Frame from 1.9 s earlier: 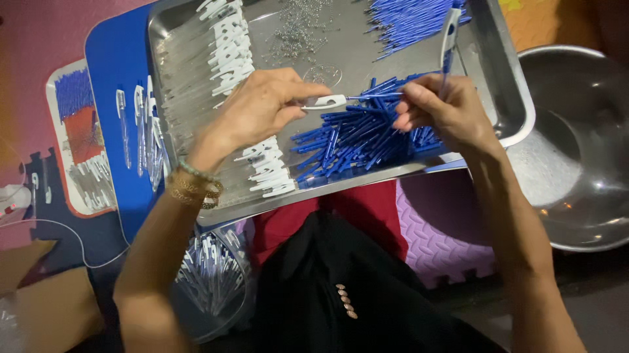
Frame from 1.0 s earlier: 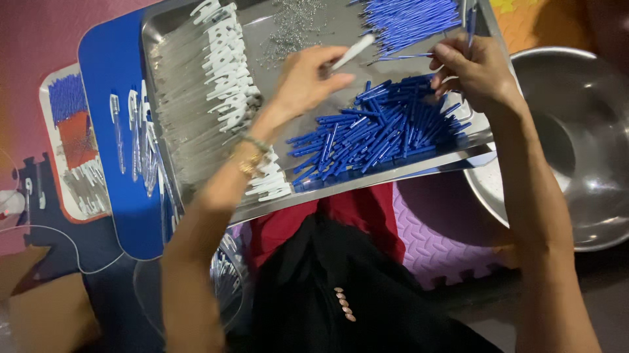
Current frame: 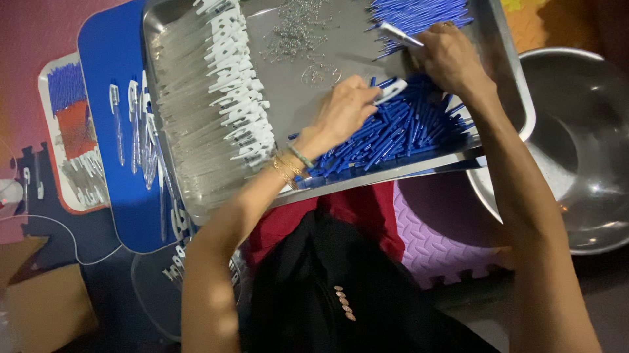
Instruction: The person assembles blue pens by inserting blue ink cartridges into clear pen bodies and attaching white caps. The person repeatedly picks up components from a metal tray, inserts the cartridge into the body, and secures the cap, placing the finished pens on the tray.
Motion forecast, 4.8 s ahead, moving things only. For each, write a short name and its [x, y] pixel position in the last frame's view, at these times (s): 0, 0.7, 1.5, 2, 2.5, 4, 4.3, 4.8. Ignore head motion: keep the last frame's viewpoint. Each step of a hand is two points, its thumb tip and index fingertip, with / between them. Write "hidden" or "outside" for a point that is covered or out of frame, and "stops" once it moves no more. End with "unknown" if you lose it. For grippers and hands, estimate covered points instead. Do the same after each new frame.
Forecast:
assembled blue pen with white clip: [415, 42] [447, 55] [448, 55] [455, 57] [448, 67] [450, 67] [446, 67] [495, 78]
clear pen barrel with white clip: [375, 99] [195, 98] [181, 107] [158, 82] [180, 27] [188, 19] stops
clear pen with white clip: [118, 124] [118, 124] [118, 124] [118, 124] [118, 124] [118, 124] [118, 124] [90, 96]
left hand: [375, 111]/[379, 100] [198, 107]/[200, 85] [190, 130]/[184, 106] [168, 95]/[157, 84] [165, 11]/[155, 12] [161, 31]/[156, 34] [122, 114]/[106, 109] [96, 95]/[95, 79]
right hand: [416, 47]/[422, 54] [440, 57]/[446, 67] [434, 57]/[449, 71] [439, 58]/[456, 76] [438, 69]/[447, 77] [434, 70]/[452, 88] [432, 70]/[445, 89] [490, 58]/[468, 62]

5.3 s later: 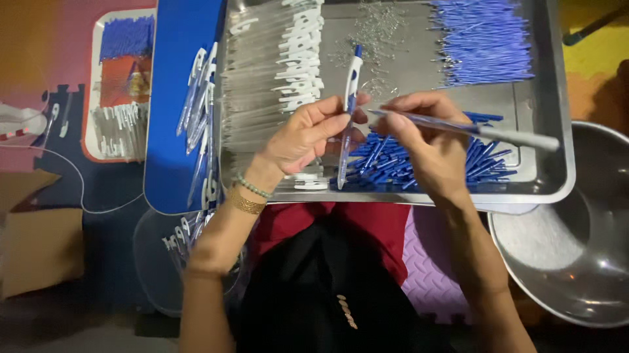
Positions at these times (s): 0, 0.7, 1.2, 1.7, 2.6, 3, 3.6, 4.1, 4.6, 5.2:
assembled blue pen with white clip: [467, 128] [457, 129] [462, 148] [448, 161] [460, 75] [543, 78] [476, 117] [503, 83] [556, 68] [413, 38]
clear pen with white clip: [348, 118] [358, 129] [360, 137] [358, 143] [357, 166] [348, 169] [333, 164] [342, 151] [329, 111] [363, 61]
dark blue pen plunger: [355, 74] [374, 90] [376, 94] [375, 100] [403, 124] [478, 98] [481, 117] hidden hidden hidden
thin blue ink refill: hidden hidden hidden hidden hidden [408, 127] [400, 132] [420, 123] [490, 87] [495, 98]
left hand: [349, 116]/[363, 100] [360, 137]/[374, 107] [365, 144]/[374, 111] [361, 148]/[369, 119] [364, 168]/[382, 138] [356, 174]/[380, 146] [345, 167]/[368, 144] [354, 158]/[375, 136] [346, 117]/[364, 94] [370, 64]/[365, 59]
right hand: [386, 114]/[397, 103] [381, 116]/[388, 115] [378, 127]/[389, 127] [373, 133]/[385, 138] [422, 97]/[411, 110] [508, 78]/[494, 85] [455, 136]/[455, 129] [468, 102]/[460, 102] [532, 61]/[525, 73] [406, 45]/[382, 56]

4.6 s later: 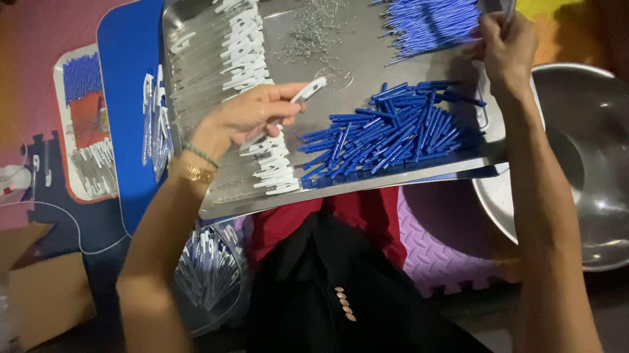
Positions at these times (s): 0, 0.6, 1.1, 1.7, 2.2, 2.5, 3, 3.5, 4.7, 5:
assembled blue pen with white clip: [509, 18] [355, 18] [356, 21] [376, 27] [369, 30] [366, 30] [357, 29] [386, 22] [369, 14] [339, 38]
clear pen with white clip: [285, 111] [311, 51] [318, 54] [295, 71] [302, 62] [303, 61] [293, 37] [290, 66] [245, 56] [185, 73]
thin blue ink refill: [447, 51] [447, 64] stops
left hand: [301, 114]/[317, 86] [319, 54]/[312, 50] [325, 69]/[312, 60] [296, 79]/[285, 87] [305, 70]/[297, 84] [295, 69]/[301, 69] [277, 17]/outside [294, 63]/[290, 64] [236, 45]/[241, 37] [176, 68]/[173, 64]
right hand: [484, 15]/[479, 29] [349, 27]/[329, 43] [347, 30]/[333, 42] [357, 21]/[354, 36] [345, 33]/[339, 43] [343, 36]/[335, 44] [330, 51]/[323, 53] [361, 12]/[347, 16] [347, 32]/[338, 38] [334, 67]/[332, 73]

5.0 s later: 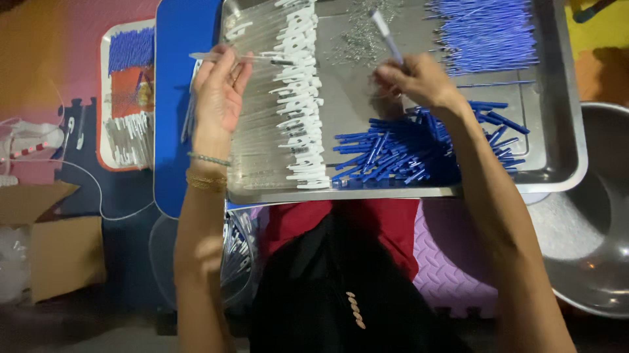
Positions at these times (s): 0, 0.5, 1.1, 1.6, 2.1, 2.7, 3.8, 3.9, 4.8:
assembled blue pen with white clip: [392, 47] [383, 40] [390, 46] [383, 46] [388, 40] [377, 61] [478, 181] [475, 186] [472, 224]
clear pen with white clip: [244, 59] [236, 30] outside outside outside hidden hidden hidden hidden
clear pen with white clip: [191, 103] [191, 103] [191, 103] [191, 103] [191, 103] [194, 98] [362, 174] [361, 177] [368, 186]
left hand: [232, 53]/[229, 49] [212, 29]/[207, 26] [268, 8]/outside outside [198, 57]/[184, 43] [200, 80]/[194, 82] [368, 178]/[380, 148] [367, 180]/[380, 151] [379, 191]/[385, 157]
right hand: [383, 74]/[378, 80] [370, 62]/[371, 72] [379, 73]/[372, 72] [370, 69]/[365, 72] [372, 65]/[367, 68] [368, 84]/[372, 84] [404, 166]/[415, 161] [399, 170]/[410, 166] [388, 179]/[398, 185]

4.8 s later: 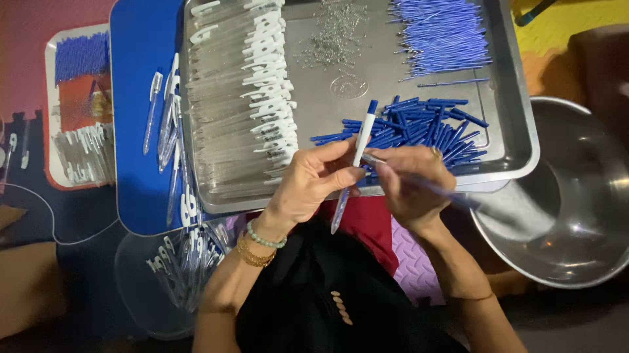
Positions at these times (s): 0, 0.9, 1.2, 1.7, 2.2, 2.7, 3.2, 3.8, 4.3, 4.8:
assembled blue pen with white clip: [452, 196] [438, 70] [454, 55] [426, 104] [447, 105] [440, 101] [478, 101] [497, 55] [456, 72] [440, 68]
clear pen with white clip: [353, 169] [354, 194] [353, 194] [333, 172] [355, 121] [346, 99] [318, 108] [322, 111] [332, 105] [409, 79]
dark blue pen plunger: [370, 118] [394, 136] [398, 121] [396, 123] hidden hidden hidden hidden hidden hidden
thin blue ink refill: hidden hidden [347, 203] [328, 178] [357, 149] [390, 117] [401, 115] [445, 81] [436, 84] hidden
left hand: [363, 174]/[365, 141] [367, 200]/[386, 144] [364, 195]/[381, 134] [347, 175]/[357, 136] [349, 118]/[358, 125] [340, 91]/[338, 104] [323, 118]/[338, 99] [327, 121]/[338, 102] [337, 113]/[346, 95] [416, 83]/[414, 82]
right hand: [371, 161]/[380, 167] [401, 110]/[392, 127] [421, 85]/[408, 97] [406, 128]/[407, 127] [413, 109]/[388, 114] [403, 113]/[390, 117] [437, 112]/[423, 117] [473, 60]/[470, 66] [448, 86]/[453, 80] [440, 83]/[444, 78]

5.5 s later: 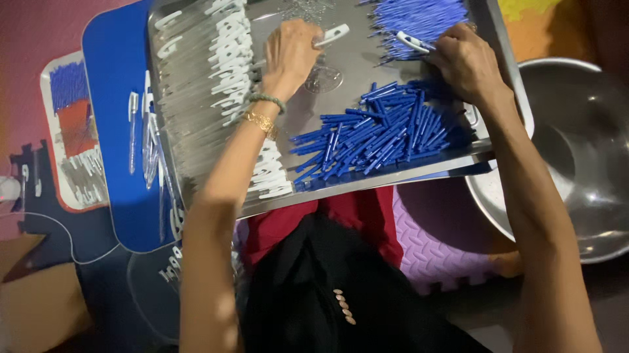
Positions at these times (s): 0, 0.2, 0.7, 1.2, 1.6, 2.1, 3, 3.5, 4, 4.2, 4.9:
assembled blue pen with white clip: [425, 47] [435, 45] [405, 212] [354, 207] [353, 206] [355, 206] [357, 204] [399, 208] [352, 116] [348, 117] [357, 123]
clear pen with white clip: [314, 43] [303, 41] [110, 95] [148, 25] [163, 13] [168, 17] [163, 19] stops
clear pen with white clip: [133, 131] [133, 131] [133, 131] [133, 131] [133, 131] [133, 131] [127, 130] [100, 123] [235, 142] [244, 144] [266, 154]
left hand: [323, 44]/[318, 45] [307, 49]/[309, 36] [156, 106]/[150, 86] [143, 8]/[139, 12] [160, 17]/[147, 11] [214, 26]/[193, 7] [130, 124]/[131, 111] [116, 126]/[119, 91] [240, 143]/[254, 114] [250, 145]/[264, 121] [276, 152]/[284, 127]
right hand: [429, 54]/[442, 51] [432, 58]/[449, 56] [394, 230]/[390, 223] [355, 217]/[365, 218] [353, 215]/[351, 207] [354, 215]/[358, 216] [354, 214]/[357, 210] [372, 224]/[362, 230] [294, 127]/[305, 114] [288, 124]/[300, 119] [291, 130]/[302, 125]

